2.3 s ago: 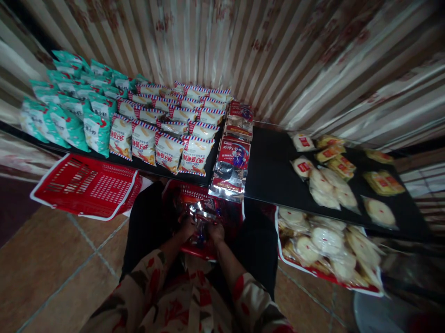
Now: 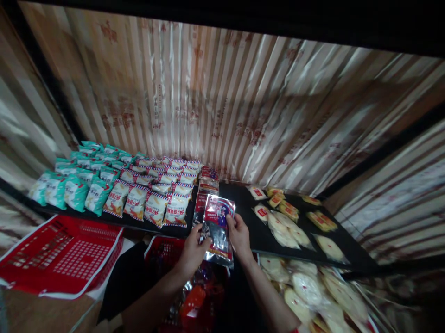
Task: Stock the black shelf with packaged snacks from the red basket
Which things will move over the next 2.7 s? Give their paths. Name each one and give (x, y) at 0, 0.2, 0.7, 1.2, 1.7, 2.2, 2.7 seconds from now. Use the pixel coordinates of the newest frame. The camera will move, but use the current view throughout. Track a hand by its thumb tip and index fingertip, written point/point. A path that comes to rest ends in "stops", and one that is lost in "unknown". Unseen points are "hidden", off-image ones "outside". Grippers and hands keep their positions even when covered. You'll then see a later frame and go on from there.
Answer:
red and silver foil snack packet: (218, 228) (217, 213) (212, 191) stops
left hand: (210, 239)/(207, 227) (211, 229)/(204, 213) (206, 206)/(207, 198) (205, 203)/(207, 195) (204, 205)/(205, 197) (212, 214)/(211, 203) (210, 214)/(210, 204)
right hand: (228, 215)/(224, 217) (227, 200)/(225, 202) (222, 184)/(224, 179) (217, 183)/(217, 180) (202, 182)/(208, 176) stops

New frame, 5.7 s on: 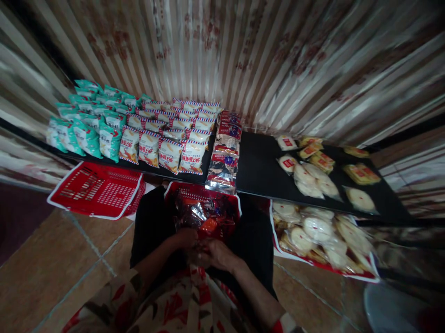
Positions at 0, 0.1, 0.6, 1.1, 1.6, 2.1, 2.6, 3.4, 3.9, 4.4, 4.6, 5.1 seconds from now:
red and silver foil snack packet: (199, 253) (199, 254) (203, 227) (206, 208) (222, 215) (240, 194) (233, 160) (228, 160) stops
left hand: (198, 245)/(197, 248) (198, 243)/(197, 248) (186, 198)/(183, 188) (182, 198)/(168, 187) (215, 195)/(210, 191) (233, 189)/(227, 183) (225, 175)/(218, 165) (217, 176)/(219, 165) (216, 176)/(219, 167) (214, 180)/(217, 169) stops
right hand: (200, 256)/(197, 252) (203, 246)/(202, 254) (221, 225)/(215, 231) (235, 221)/(228, 218) (244, 222)/(235, 214) (245, 190)/(239, 189) (240, 156)/(244, 152) (235, 156)/(239, 149) (222, 151)/(227, 141) (221, 153)/(227, 142) stops

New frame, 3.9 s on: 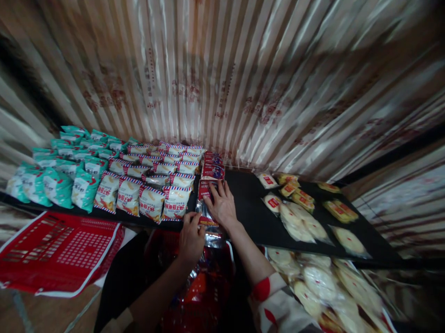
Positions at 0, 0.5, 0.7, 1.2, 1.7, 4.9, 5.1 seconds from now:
right hand: (206, 196)/(210, 184) (205, 198)/(210, 185) (202, 199)/(210, 185) (203, 199)/(210, 185) (204, 199)/(211, 185) outside/(176, 332) (191, 314)/(192, 294)

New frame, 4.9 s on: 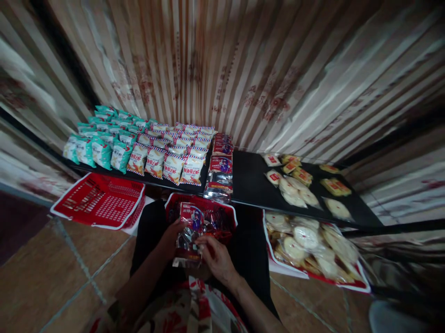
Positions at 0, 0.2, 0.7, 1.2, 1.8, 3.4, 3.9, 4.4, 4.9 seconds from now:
red and silver foil snack packet: (189, 234) (190, 233) (214, 230) (244, 207) (242, 166) (226, 139) (225, 140) (226, 140) (223, 142)
right hand: (201, 245)/(197, 244) (207, 232)/(207, 226) (226, 217)/(226, 219) (256, 195)/(255, 196) (250, 160)/(248, 163) (232, 135)/(229, 138) (228, 137)/(227, 139) (236, 140)/(233, 140) (246, 179)/(243, 175)

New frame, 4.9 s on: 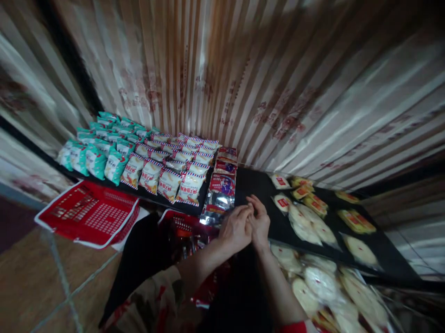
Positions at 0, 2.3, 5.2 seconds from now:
red and silver foil snack packet: hidden (188, 248) (225, 167)
left hand: (246, 223)/(255, 212) (190, 269)/(203, 260) (223, 180)/(221, 175)
right hand: (249, 206)/(246, 201) (188, 265)/(183, 258) (219, 158)/(219, 156)

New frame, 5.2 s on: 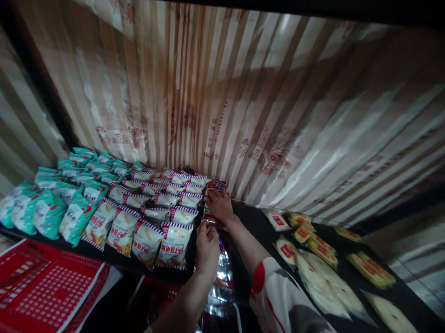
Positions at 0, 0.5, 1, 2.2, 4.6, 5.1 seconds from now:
left hand: (214, 229)/(210, 219) (219, 232)/(221, 219) (213, 199)/(210, 194) (217, 206)/(214, 197) outside outside

